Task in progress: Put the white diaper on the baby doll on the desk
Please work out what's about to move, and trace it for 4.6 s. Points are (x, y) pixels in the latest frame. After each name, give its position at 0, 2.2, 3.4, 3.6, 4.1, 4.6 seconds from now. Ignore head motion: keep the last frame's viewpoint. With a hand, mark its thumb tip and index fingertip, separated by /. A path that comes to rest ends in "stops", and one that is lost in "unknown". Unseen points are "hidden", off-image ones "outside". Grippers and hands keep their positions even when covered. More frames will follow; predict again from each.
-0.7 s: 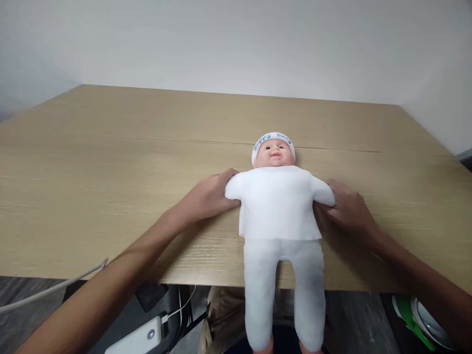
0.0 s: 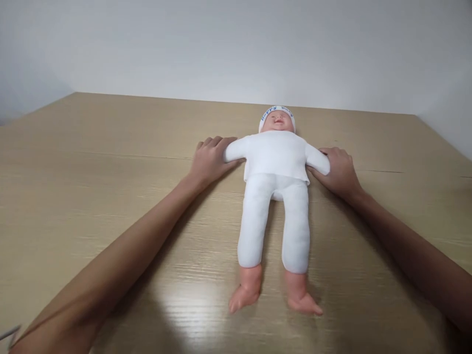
baby doll in white outfit: (277, 175) (288, 172) stops
white diaper: hidden outside outside (288, 333) (283, 302) (281, 317)
left hand: (241, 160)/(234, 142) outside outside outside (261, 221)/(280, 203) (260, 219)/(304, 222)
right hand: (312, 169)/(317, 156) (314, 338)/(313, 325) outside (339, 302)/(340, 270) (349, 255)/(352, 257) (260, 313)/(268, 258)

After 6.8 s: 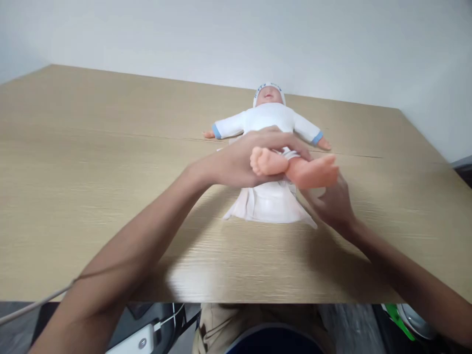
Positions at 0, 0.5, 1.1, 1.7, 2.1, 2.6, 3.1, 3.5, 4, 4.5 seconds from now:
baby doll in white outfit: (269, 133) (276, 140) (271, 145) (270, 163) stops
white diaper: (268, 195) (270, 185) (270, 185) (273, 169) (269, 146) (267, 168) (271, 178) (262, 178) stops
left hand: (292, 172)/(309, 163) (248, 202)/(262, 191) (233, 199)/(254, 197) (256, 158)/(251, 163) (260, 111)/(259, 125) (257, 130)/(242, 150) (301, 152)/(295, 146) (294, 168)/(291, 154) (294, 169)/(291, 152) (294, 168)/(291, 139)
right hand: (301, 184)/(311, 168) (309, 191)/(291, 183) (310, 199)/(292, 195) (301, 166)/(298, 175) (285, 122)/(285, 134) (288, 148)/(290, 153) (304, 172)/(309, 172) (302, 171)/(313, 182) (283, 144)/(294, 158) (293, 173)/(283, 151)

